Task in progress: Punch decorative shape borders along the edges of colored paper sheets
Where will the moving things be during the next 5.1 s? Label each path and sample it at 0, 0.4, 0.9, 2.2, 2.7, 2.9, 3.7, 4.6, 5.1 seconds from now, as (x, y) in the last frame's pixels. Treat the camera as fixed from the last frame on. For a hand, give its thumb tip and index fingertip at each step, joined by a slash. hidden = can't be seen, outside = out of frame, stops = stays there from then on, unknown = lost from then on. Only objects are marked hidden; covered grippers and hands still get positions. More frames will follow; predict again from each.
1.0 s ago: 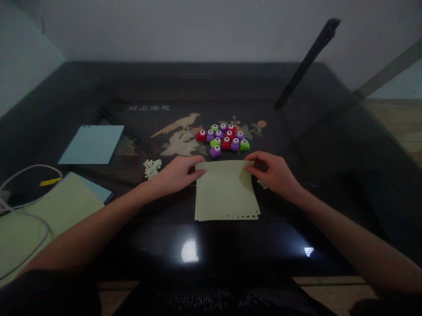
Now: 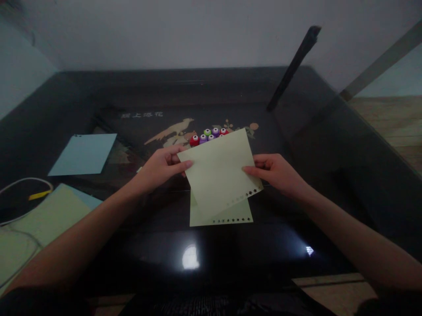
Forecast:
light green paper sheet: (220, 172) (220, 173) (228, 191) (230, 200) (228, 192) (227, 190) (236, 164) (228, 166) (228, 167)
red craft punch: (224, 132) (224, 132) (224, 132) (224, 132) (225, 129) (225, 129) (286, 177) (272, 180) (272, 181)
left hand: (194, 165)/(193, 161) (196, 168)/(194, 166) (203, 195)/(204, 196) (209, 203)/(200, 209) (207, 199)/(199, 206) (207, 197)/(199, 204) (220, 179)/(217, 190) (213, 179)/(206, 197) (215, 180)/(205, 197)
right hand: (243, 170)/(242, 174) (242, 168)/(243, 173) (242, 177)/(254, 182) (230, 131)/(228, 131) (221, 131)/(222, 131) (223, 127)/(223, 127) (284, 183)/(277, 168) (270, 184)/(263, 181) (271, 186)/(263, 182)

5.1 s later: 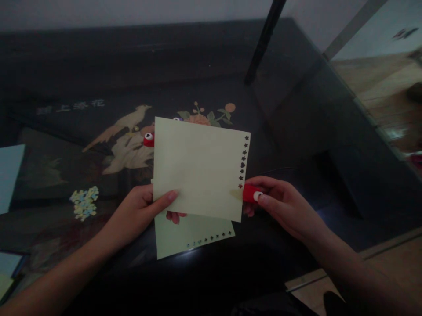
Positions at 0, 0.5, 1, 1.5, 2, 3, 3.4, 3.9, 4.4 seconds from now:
left hand: (181, 195)/(173, 218) (182, 200)/(178, 224) (184, 203)/(182, 225) stops
right hand: (251, 197)/(242, 188) (244, 204)/(243, 192) (240, 207)/(242, 195) (240, 204)/(241, 194) (239, 201)/(240, 194) stops

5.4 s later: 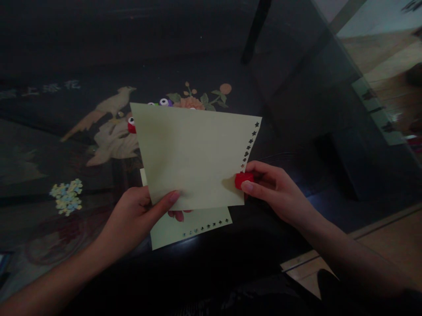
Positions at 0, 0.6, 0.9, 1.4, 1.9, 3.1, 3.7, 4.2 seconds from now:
light green paper sheet: (194, 160) (194, 159) (194, 161) (195, 160) (197, 159) (186, 148) (180, 143) (183, 145)
red craft punch: (245, 181) (245, 181) (245, 180) (245, 180) (247, 180) (247, 178) (252, 174) (254, 168)
left hand: (179, 195)/(178, 217) (179, 195)/(179, 216) (179, 197)/(180, 216) (180, 199)/(181, 218) (183, 199)/(185, 218) (168, 187)/(170, 206) (163, 182)/(165, 201) (165, 182)/(167, 196)
right hand: (238, 186)/(238, 180) (239, 187)/(240, 181) (239, 188)/(239, 180) (239, 188)/(239, 180) (241, 187)/(240, 178) (243, 187)/(238, 172) (254, 173)/(243, 168) (252, 178)/(244, 158)

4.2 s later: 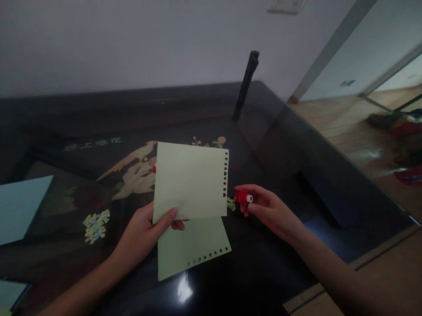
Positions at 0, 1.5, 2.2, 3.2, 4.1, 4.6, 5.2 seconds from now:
light green paper sheet: (192, 182) (199, 188) (205, 209) (274, 197) (269, 198) stops
red craft punch: (243, 197) (234, 145) stops
left hand: (178, 210)/(178, 224) (174, 202)/(176, 200) (176, 205)/(179, 194) (235, 178)/(240, 167) (236, 182)/(240, 174) (237, 182)/(237, 176) (215, 170)/(218, 167)
right hand: (243, 206)/(236, 190) (228, 145)/(229, 138) (221, 188)/(221, 181) (281, 182)/(278, 169) (276, 184)/(274, 170) (277, 183)/(275, 175) (287, 173)/(283, 172)

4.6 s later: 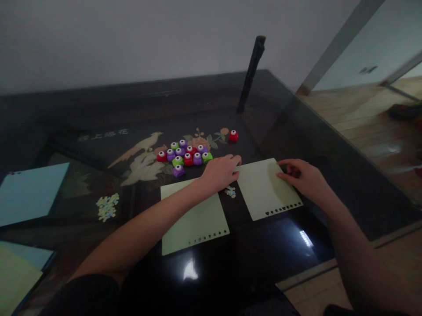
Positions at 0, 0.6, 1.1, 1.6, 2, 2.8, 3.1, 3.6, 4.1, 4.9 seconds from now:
light green paper sheet: (267, 188) (259, 194) stops
light green paper sheet: (194, 216) (194, 216) (194, 216) (194, 216) (194, 216) (191, 210) (191, 212) (183, 205) (191, 189) (217, 164)
left hand: (237, 172)/(239, 166) (214, 157)/(217, 155) (168, 196)/(170, 183) (176, 200)/(173, 181) (175, 201)/(173, 183) (175, 200)/(172, 187) (174, 200)/(171, 189) (165, 193)/(158, 182) (171, 197)/(178, 193) (170, 163)/(175, 166)
right hand: (278, 174)/(277, 165) (289, 163)/(285, 162) (215, 183)/(211, 171) (211, 188)/(209, 171) (211, 189)/(208, 172) (211, 179)/(209, 179) (210, 181)/(207, 178) (205, 194)/(205, 191) (211, 186)/(210, 181) (231, 175)/(230, 174)

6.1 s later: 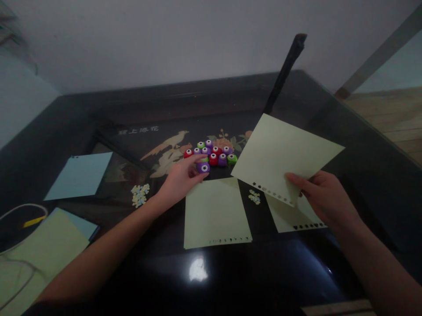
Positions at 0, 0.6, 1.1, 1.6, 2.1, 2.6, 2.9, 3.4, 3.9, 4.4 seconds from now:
light green paper sheet: (281, 160) (289, 153) (294, 151) (293, 152) (292, 154) (285, 157) stops
purple craft punch: (203, 168) (229, 182) (249, 188) (249, 189) (249, 187) stops
left hand: (208, 175)/(207, 160) (235, 185)/(231, 177) (257, 196)/(251, 188) (257, 196)/(250, 189) (257, 195)/(247, 190) (256, 192)/(246, 190) (255, 192)/(246, 188) stops
right hand: (284, 175)/(285, 175) (291, 172)/(292, 168) (293, 175)/(293, 174) (290, 177)/(290, 177) (290, 179)/(291, 183) (287, 180)/(287, 183) stops

